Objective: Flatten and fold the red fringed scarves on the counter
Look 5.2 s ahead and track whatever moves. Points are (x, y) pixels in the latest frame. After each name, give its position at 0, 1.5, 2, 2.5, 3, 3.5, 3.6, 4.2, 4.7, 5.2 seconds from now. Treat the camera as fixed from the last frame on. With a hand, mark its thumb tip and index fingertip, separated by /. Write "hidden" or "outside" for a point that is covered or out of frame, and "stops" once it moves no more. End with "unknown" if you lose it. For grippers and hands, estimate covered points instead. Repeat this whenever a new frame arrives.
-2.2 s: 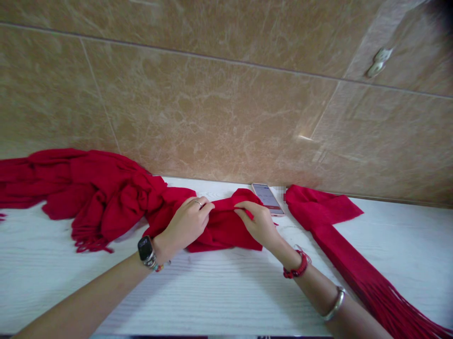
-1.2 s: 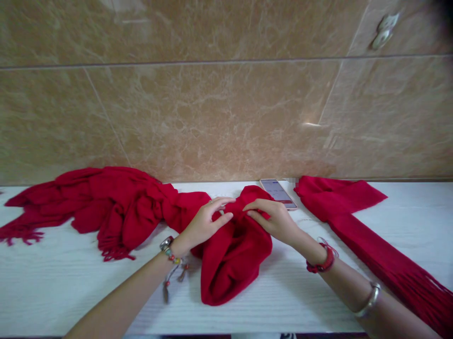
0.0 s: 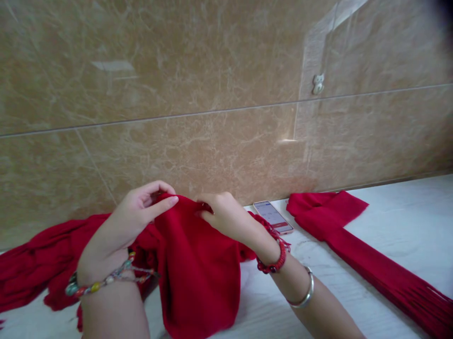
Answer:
red fringed scarf: (198, 264) (187, 262) (186, 267) (183, 270) (174, 273) (175, 274) (175, 274) (182, 273) (188, 268) (186, 275)
left hand: (179, 200)/(174, 200) (182, 201)/(179, 204) (192, 209)/(194, 211) (171, 217)/(173, 210) (162, 209)/(164, 212) (175, 202)/(175, 210) (169, 203)/(170, 210) (178, 202)/(181, 207) (191, 212)/(192, 206) (193, 217)/(198, 216)
right hand: (198, 212)/(195, 211) (215, 206)/(212, 205) (208, 209)/(202, 209) (209, 211)/(205, 211) (211, 211)/(206, 212) (211, 210)/(208, 212) (211, 204)/(207, 206) (213, 191)/(209, 191) (232, 195)/(230, 195) (221, 209)/(219, 206)

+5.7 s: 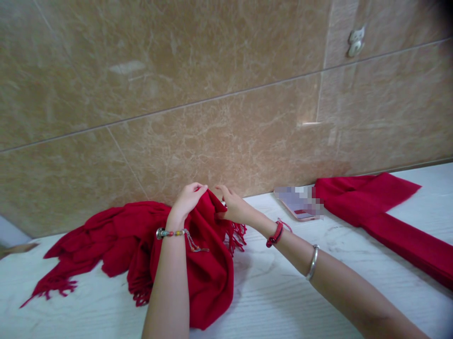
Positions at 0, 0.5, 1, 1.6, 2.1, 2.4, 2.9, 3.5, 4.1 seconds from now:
red fringed scarf: (207, 254) (212, 254) (215, 253) (218, 250) (221, 254) (222, 252) (218, 247) (202, 241) (198, 238)
left hand: (208, 186)/(209, 191) (231, 199)/(225, 189) (220, 191)/(229, 183) (226, 189)/(227, 188) (217, 208)/(220, 209) (219, 208)/(219, 206) (207, 186)/(209, 192) (159, 177)/(161, 183) (140, 176)/(144, 181)
right hand: (219, 213)/(215, 189) (238, 177)/(240, 171) (250, 170)/(251, 165) (244, 192)/(242, 186) (242, 215)/(240, 214) (244, 194)/(244, 198) (234, 196)/(241, 190) (228, 185)/(222, 177) (254, 184)/(251, 189)

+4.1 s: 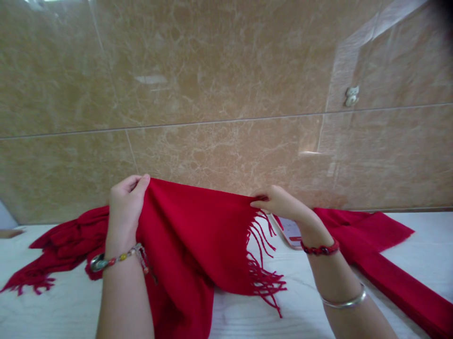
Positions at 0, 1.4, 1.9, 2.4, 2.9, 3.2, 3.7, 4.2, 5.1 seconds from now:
red fringed scarf: (193, 250) (206, 262) (206, 269) (212, 265) (211, 268) (214, 271) (216, 265) (216, 276) (228, 289)
left hand: (150, 180)/(153, 185) (217, 212)/(214, 213) (219, 210)/(220, 213) (218, 215)/(212, 216) (223, 214)/(219, 211) (223, 225)/(219, 224) (216, 218)/(211, 221) (227, 221)/(227, 222) (235, 260)/(237, 260)
right hand: (253, 204)/(251, 208) (238, 201)/(234, 204) (224, 212)/(218, 211) (247, 203)/(246, 203) (238, 205)/(235, 207) (245, 203)/(242, 205) (256, 201)/(256, 204) (234, 223)/(235, 224) (261, 266)/(257, 253)

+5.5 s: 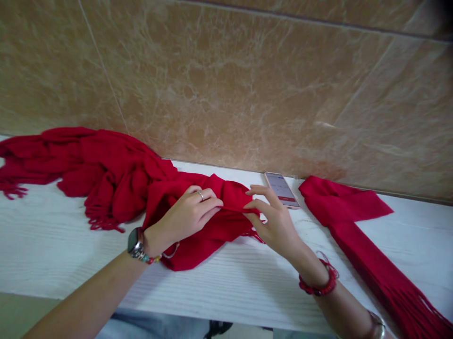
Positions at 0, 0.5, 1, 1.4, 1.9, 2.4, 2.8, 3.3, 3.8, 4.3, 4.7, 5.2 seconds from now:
red fringed scarf: (205, 228) (207, 224) (194, 228) (207, 231) (230, 216) (227, 231) (227, 218) (226, 234) (229, 232) (228, 219) (225, 229) (228, 223)
left hand: (220, 206)/(223, 207) (211, 195)/(218, 198) (194, 170)/(204, 171) (220, 184)/(233, 181) (211, 139)/(207, 151) (232, 159)/(233, 163) (181, 151)/(184, 159) (231, 173)/(238, 163) (236, 189)/(241, 182) (216, 144)/(217, 152) (228, 146)/(230, 155) (204, 160)/(214, 163)
right hand: (247, 210)/(242, 213) (252, 199)/(248, 202) (242, 157)/(236, 161) (273, 141)/(265, 148) (272, 165)/(271, 164) (259, 155)/(251, 160) (302, 143)/(295, 152) (258, 143)/(251, 148) (270, 134)/(259, 139) (270, 149)/(265, 156) (237, 159)/(231, 153) (259, 143)/(260, 150)

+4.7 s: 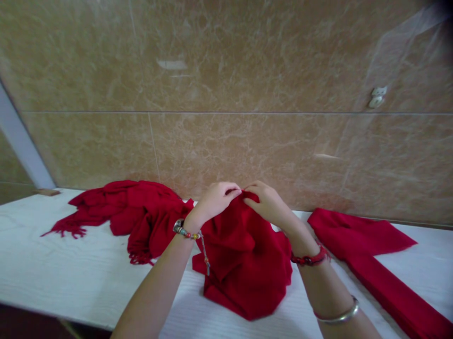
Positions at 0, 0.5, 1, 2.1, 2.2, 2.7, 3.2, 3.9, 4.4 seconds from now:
left hand: (238, 191)/(240, 197) (221, 201)/(228, 202) (221, 194)/(225, 196) (230, 193)/(232, 199) (235, 194)/(237, 199) (237, 210)/(242, 211) (230, 204)/(232, 202) (234, 205)/(238, 202) (227, 197)/(230, 199)
right hand: (245, 199)/(241, 195) (259, 188)/(260, 192) (261, 205)/(259, 206) (247, 202)/(245, 195) (246, 200)/(242, 194) (259, 190)/(259, 196) (270, 187)/(271, 195) (255, 190)/(253, 196) (268, 188)/(266, 193)

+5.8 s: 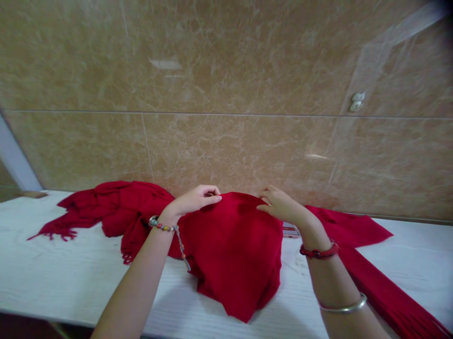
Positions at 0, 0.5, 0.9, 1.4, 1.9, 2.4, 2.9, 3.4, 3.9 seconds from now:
red fringed scarf: (234, 252) (236, 255) (237, 255) (233, 243) (229, 255) (233, 249) stops
left hand: (223, 200)/(218, 204) (219, 207)/(219, 206) (230, 218)/(232, 202) (194, 179)/(194, 180) (219, 198)/(221, 200) (213, 191)/(210, 192) (213, 196)/(212, 198) (225, 199)/(222, 199) (219, 194)/(217, 195)
right hand: (256, 204)/(254, 202) (238, 198)/(236, 200) (250, 191)/(241, 193) (265, 182)/(258, 182) (223, 206)/(220, 200) (245, 201)/(245, 194) (246, 188)/(245, 190) (237, 194)/(234, 195) (230, 200)/(228, 190)

